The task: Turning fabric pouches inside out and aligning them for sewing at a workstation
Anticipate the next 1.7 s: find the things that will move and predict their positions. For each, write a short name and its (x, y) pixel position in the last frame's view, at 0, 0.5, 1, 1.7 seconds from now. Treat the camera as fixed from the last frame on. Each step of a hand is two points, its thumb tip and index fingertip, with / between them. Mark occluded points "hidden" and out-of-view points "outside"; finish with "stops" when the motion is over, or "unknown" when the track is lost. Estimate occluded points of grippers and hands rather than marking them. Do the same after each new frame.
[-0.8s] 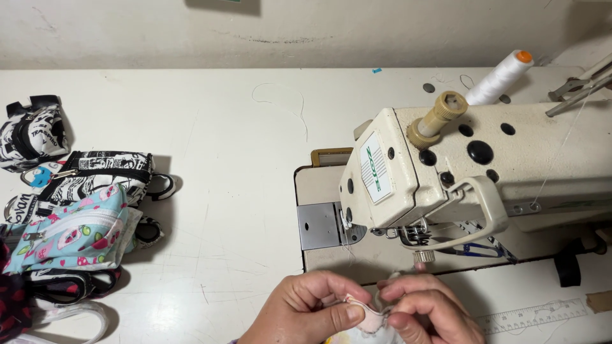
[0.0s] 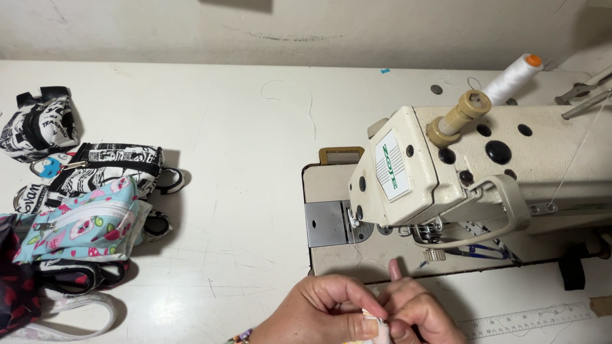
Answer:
white pastel-print fabric pouch: (375, 333) (365, 329) (408, 309) (394, 335)
left hand: (376, 326)/(380, 316) (375, 316)/(379, 298) (382, 320)/(387, 303) (386, 323)/(397, 291)
right hand: (396, 327)/(393, 331) (383, 340)/(389, 299) (444, 322)/(455, 302) (385, 330)/(403, 312)

